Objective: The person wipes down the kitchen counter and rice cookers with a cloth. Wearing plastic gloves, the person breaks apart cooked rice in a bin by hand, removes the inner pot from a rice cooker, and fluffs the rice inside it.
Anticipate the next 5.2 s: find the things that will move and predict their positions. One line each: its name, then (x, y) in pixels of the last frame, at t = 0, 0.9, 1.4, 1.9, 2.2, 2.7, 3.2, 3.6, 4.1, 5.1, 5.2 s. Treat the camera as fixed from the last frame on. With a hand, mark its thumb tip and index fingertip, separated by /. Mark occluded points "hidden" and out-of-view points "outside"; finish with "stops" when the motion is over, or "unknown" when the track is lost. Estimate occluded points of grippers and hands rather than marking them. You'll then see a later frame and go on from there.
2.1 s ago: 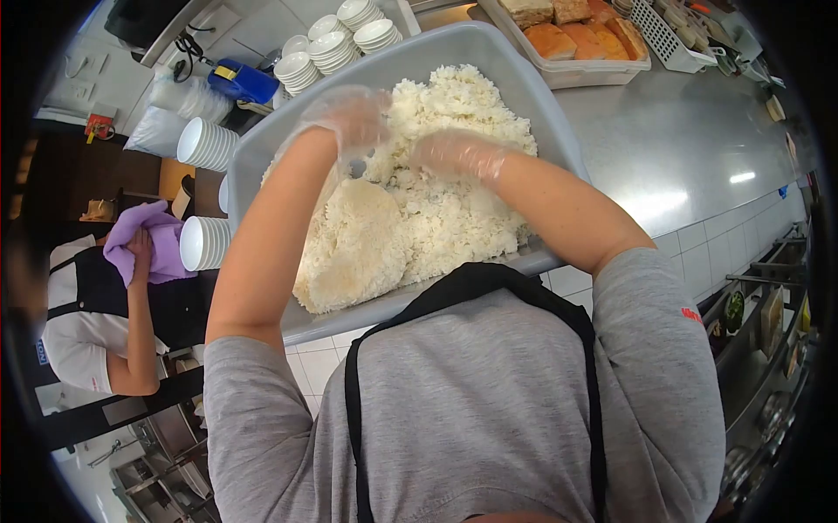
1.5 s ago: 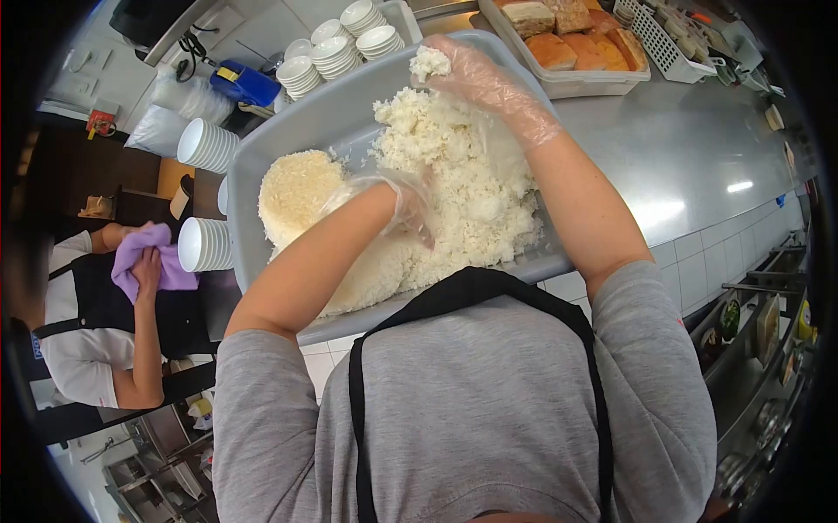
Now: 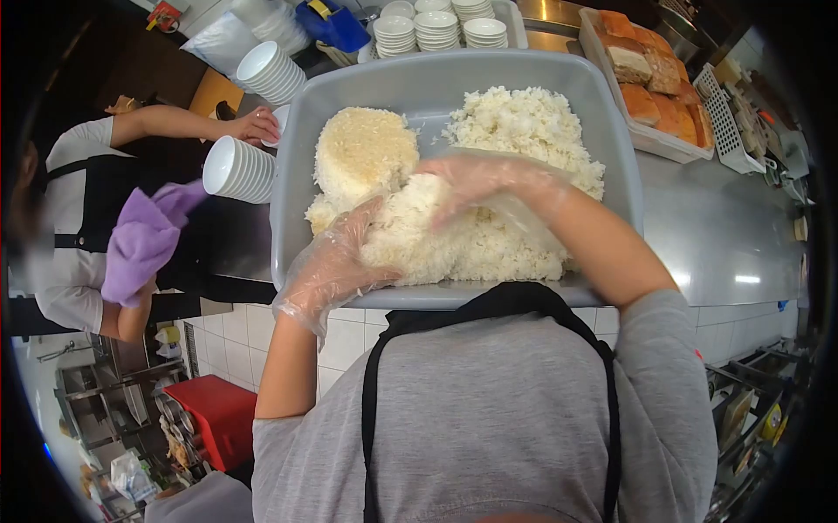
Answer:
large clump of cooked rice: (406, 235) (418, 231) (413, 245) (455, 239) (455, 239) (455, 239) (455, 239) (455, 239) (455, 239) (403, 245) (401, 244)
small chunk of cooked rice: hidden (466, 170) (559, 74) (562, 73) (532, 81) (529, 96) (537, 81) (547, 76) (548, 79) hidden hidden
left hand: (398, 277)/(378, 200) (393, 279)/(380, 208) (434, 245)/(440, 201) (475, 174)/(462, 150) (511, 62)/(522, 80) (543, 76)/(523, 71) (545, 71)/(526, 65) (532, 60)/(516, 62) (528, 102)/(506, 74) (385, 277)/(363, 233) (383, 279)/(366, 234)
right hand: (437, 233)/(419, 179) (465, 201)/(450, 165) (540, 91)/(562, 63) (545, 86)/(562, 60) (558, 63)/(539, 49) (514, 111)/(509, 70) (527, 101)/(530, 70) (538, 90)/(530, 64) (545, 74)/(547, 55) (457, 267)/(417, 204) (451, 269)/(417, 207)

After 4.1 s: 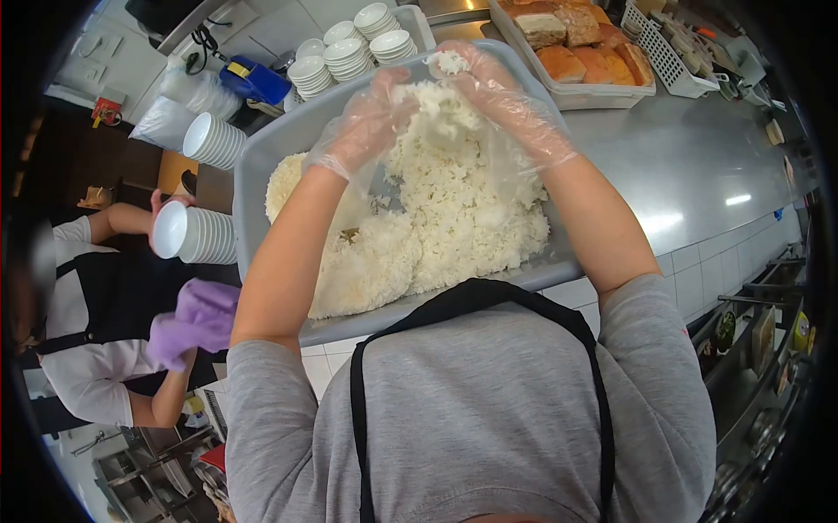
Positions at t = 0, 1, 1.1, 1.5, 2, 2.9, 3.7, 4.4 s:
large clump of cooked rice: (367, 265) (345, 278) (343, 278) (283, 285) (315, 280) (324, 276) (329, 277) (335, 273)
left hand: (427, 106)/(406, 85) (344, 309)/(317, 274) (343, 311)/(320, 274) (269, 313)/(254, 276) (284, 311)/(274, 277) (301, 323)/(285, 258) (300, 261)/(288, 225) (299, 264)/(287, 227)
right hand: (436, 73)/(436, 52) (409, 282)/(361, 233) (404, 286)/(360, 236) (333, 295)/(318, 244) (347, 276)/(355, 242) (373, 289)/(350, 254) (346, 158)/(342, 153) (450, 250)/(433, 245)

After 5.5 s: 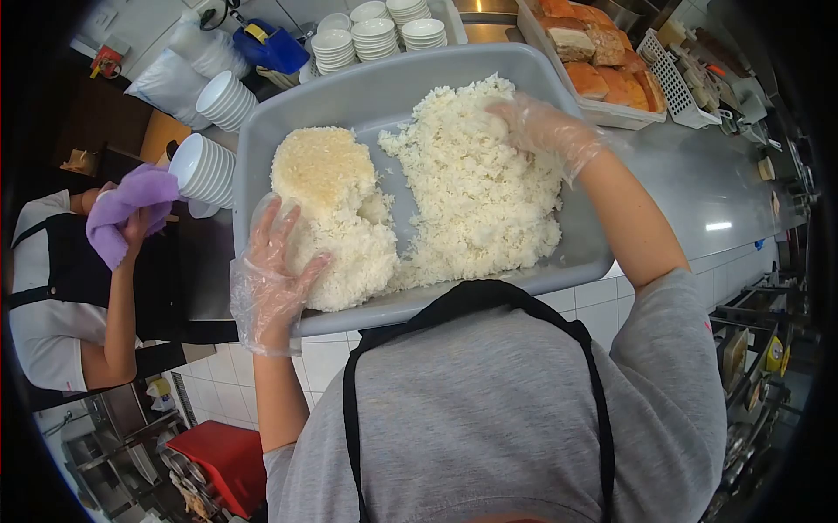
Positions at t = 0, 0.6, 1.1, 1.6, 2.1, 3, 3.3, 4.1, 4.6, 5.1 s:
left hand: (326, 255)/(299, 210) (368, 248)/(328, 203) (475, 218)/(475, 203) (658, 238)/(677, 210) (765, 319)/(772, 317) (800, 254)/(801, 250) (784, 189)/(776, 180) (771, 161)/(762, 156) (782, 197)/(776, 195) (789, 193)/(784, 191)
right hand: (510, 140)/(496, 114) (484, 173)/(472, 148) (522, 161)/(523, 155) (724, 258)/(726, 234) (740, 364)/(737, 362) (713, 357)/(708, 362) (751, 322)/(748, 326) unknown

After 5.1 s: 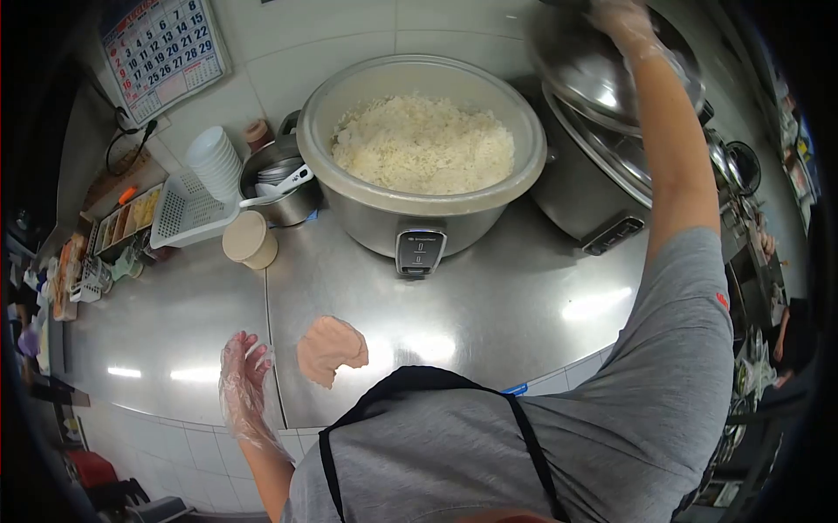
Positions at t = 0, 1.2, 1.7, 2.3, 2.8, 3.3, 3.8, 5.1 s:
steel rice cooker lid: (609, 68) (625, 108) (625, 108) (625, 108) (625, 108) hidden hidden hidden
rice cooker inner pot with rice: (422, 137) (422, 137) (415, 145) (395, 157) (452, 67) (422, 20) (421, 31) (343, 36)
left hand: (234, 341)/(240, 334) (310, 192)/(321, 191) (323, 179)/(327, 180) (201, 201)/(222, 182) (143, 163)/(183, 153) (180, 51)/(187, 85) (234, 19)/(236, 62) (195, 15)/(184, 44)
right hand: (594, 15)/(596, 2) (484, 62)/(480, 44) (477, 84)/(485, 63) (542, 15)/outside outside outside outside (442, 14)/(445, 17)

